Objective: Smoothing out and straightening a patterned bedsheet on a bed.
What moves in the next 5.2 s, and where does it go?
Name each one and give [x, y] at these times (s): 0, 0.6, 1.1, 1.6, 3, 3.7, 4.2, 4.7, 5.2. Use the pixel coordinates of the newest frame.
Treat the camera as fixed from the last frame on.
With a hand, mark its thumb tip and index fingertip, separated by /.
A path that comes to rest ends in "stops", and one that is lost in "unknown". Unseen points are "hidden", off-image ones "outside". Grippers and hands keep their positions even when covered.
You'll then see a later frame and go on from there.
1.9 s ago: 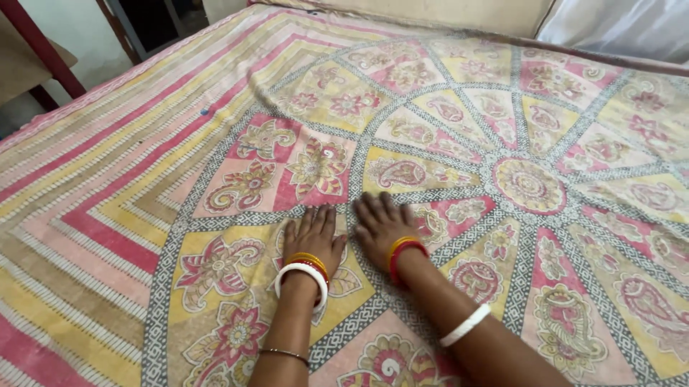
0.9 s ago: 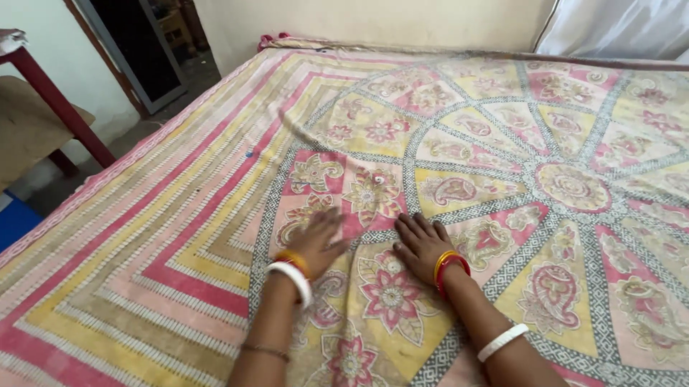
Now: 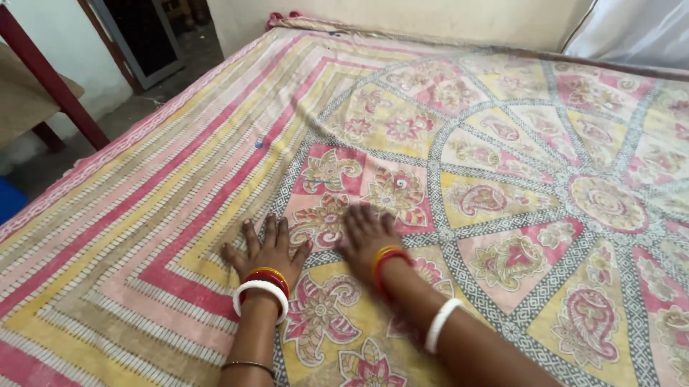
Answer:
pink and yellow patterned bedsheet: [607, 203] [594, 189] [609, 193] [623, 195] [641, 207] [656, 282] [607, 239] [603, 210] [594, 198]
left hand: [307, 245]/[281, 218] [250, 235]/[230, 220] [249, 241]/[222, 221] [324, 233]/[300, 201] [363, 242]/[344, 213] outside/[338, 354] [307, 235]/[309, 205] [363, 241]/[363, 206] [433, 215]/[427, 172]
right hand: [337, 242]/[345, 210] [263, 249]/[271, 213] [283, 235]/[294, 200] [355, 209]/[365, 182] [405, 278]/[405, 239] [394, 368]/[399, 307] [343, 249]/[333, 227] [408, 235]/[410, 206] [430, 239]/[440, 209]

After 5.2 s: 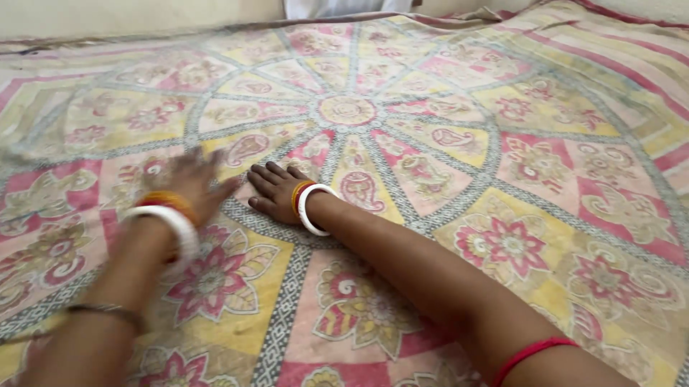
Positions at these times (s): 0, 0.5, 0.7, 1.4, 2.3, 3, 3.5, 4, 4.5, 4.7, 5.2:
pink and yellow patterned bedsheet: [347, 111] [368, 111] [368, 112] [371, 114] [372, 114] [381, 119] [359, 123] [361, 122] [367, 117] [369, 116] [386, 105]
left hand: [239, 183]/[218, 149] [345, 204]/[320, 171] [342, 205]/[320, 175] [330, 204]/[318, 176] [317, 202]/[297, 175] [228, 226]/[210, 197] [221, 226]/[202, 200] [201, 230]/[171, 206] [199, 231]/[169, 205] [195, 234]/[164, 208] [287, 191]/[259, 159]
right hand: [252, 206]/[252, 178] [370, 184]/[366, 164] [398, 167]/[398, 151] [389, 177]/[386, 158] [401, 165]/[401, 148] [245, 229]/[240, 207] [291, 196]/[275, 175] [256, 205]/[256, 182] [214, 227]/[215, 200] [245, 208]/[253, 179] [268, 196]/[271, 166]

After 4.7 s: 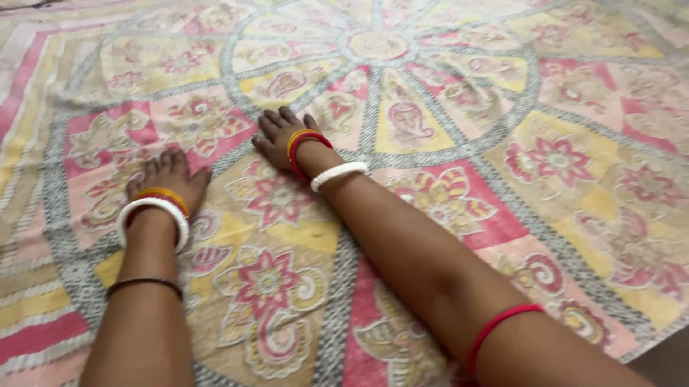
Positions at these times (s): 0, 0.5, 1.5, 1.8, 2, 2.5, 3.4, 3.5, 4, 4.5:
pink and yellow patterned bedsheet: [377, 45] [395, 32] [394, 43] [401, 42] [411, 40] [409, 43] [422, 33] [423, 36] [420, 32] [433, 36]
left hand: [206, 169]/[173, 145] [297, 119]/[267, 89] [448, 130]/[419, 100] [447, 131]/[419, 102] [486, 111]/[449, 87] [615, 118]/[582, 90] [628, 112]/[598, 85] [629, 110]/[599, 84] [635, 109]/[601, 82] outside
right hand: [254, 142]/[260, 116] [277, 130]/[277, 102] [541, 94]/[533, 78] [560, 100]/[551, 88] [598, 83]/[600, 75] [671, 85]/[677, 81] [652, 91]/[658, 76] [674, 86]/outside [631, 93]/[633, 81] [629, 68]/[626, 50]

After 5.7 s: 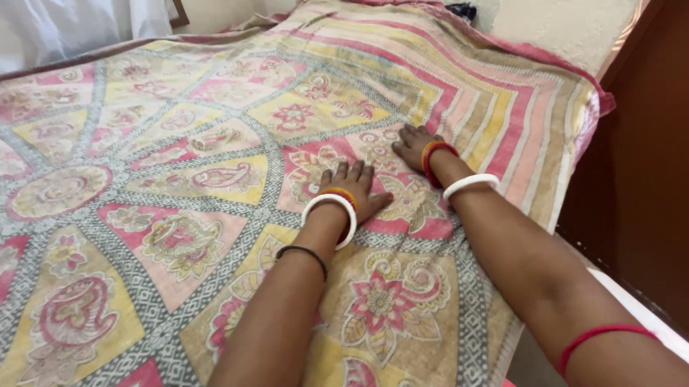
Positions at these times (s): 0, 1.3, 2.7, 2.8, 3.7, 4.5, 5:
pink and yellow patterned bedsheet: [59, 191] [166, 156] [140, 149] [126, 151] [145, 148] [201, 127] [203, 120]
left hand: [392, 199]/[369, 165] [448, 164]/[427, 141] [449, 166]/[427, 144] [450, 164]/[429, 143] [459, 160]/[447, 139] [521, 202]/[518, 200] [497, 125]/[476, 104]
right hand: [392, 145]/[400, 129] [475, 128]/[464, 113] [485, 137]/[481, 122] [499, 132]/[495, 118] [502, 126]/[494, 105] [515, 147]/[512, 147] [501, 101]/[493, 87]

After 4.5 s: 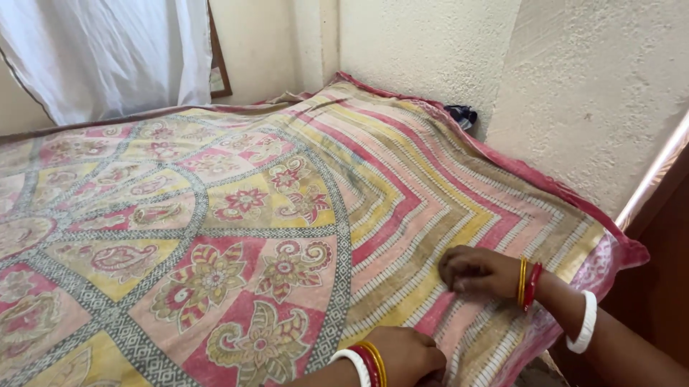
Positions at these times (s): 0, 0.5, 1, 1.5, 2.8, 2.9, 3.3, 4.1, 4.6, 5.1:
pink and yellow patterned bedsheet: [19, 235] [114, 205] [138, 193] [116, 195] [82, 206] [74, 209] [96, 212] [121, 199] outside outside
left hand: [432, 381]/[434, 374] [446, 256]/[435, 223] [483, 278]/[475, 233] [447, 224]/[444, 218] [392, 180]/[369, 156] [390, 187]/[368, 160] [343, 159]/[342, 154] [300, 204]/[310, 195] [222, 249]/[209, 224] [198, 245]/[182, 224]
right hand: [456, 293]/[457, 290] [484, 218]/[481, 199] [463, 195]/[460, 179] [392, 166]/[387, 146] [403, 136]/[402, 129] [410, 129]/[415, 120] [342, 149]/[343, 137] [312, 171]/[312, 152] [349, 147]/[357, 134] [236, 220]/[231, 207]

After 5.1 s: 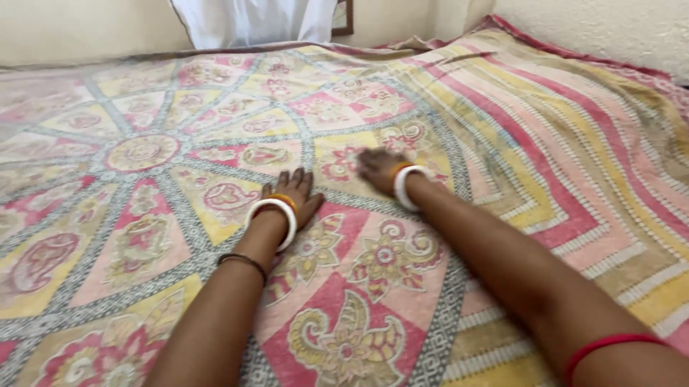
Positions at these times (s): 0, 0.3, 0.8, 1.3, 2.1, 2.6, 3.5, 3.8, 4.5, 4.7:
pink and yellow patterned bedsheet: [142, 153] [127, 157] [119, 160] [99, 165] [112, 162] [126, 165] [141, 164] [149, 160] [146, 163] [132, 165]
left hand: [323, 197]/[308, 171] [316, 196]/[299, 170] [192, 237]/[179, 207] [180, 232]/[167, 207] [150, 241]/[148, 211] [121, 242]/[115, 217] [111, 234]/[110, 211] [93, 216]/[65, 208] [116, 241]/[76, 216] [226, 203]/[197, 163]
right hand: [360, 178]/[355, 162] [398, 168]/[395, 150] [242, 215]/[236, 202] [243, 206]/[242, 177] [259, 188]/[250, 167] [217, 209]/[222, 193] [224, 185]/[229, 171] [82, 251]/[80, 215] [359, 176]/[358, 163] [317, 202]/[317, 185]

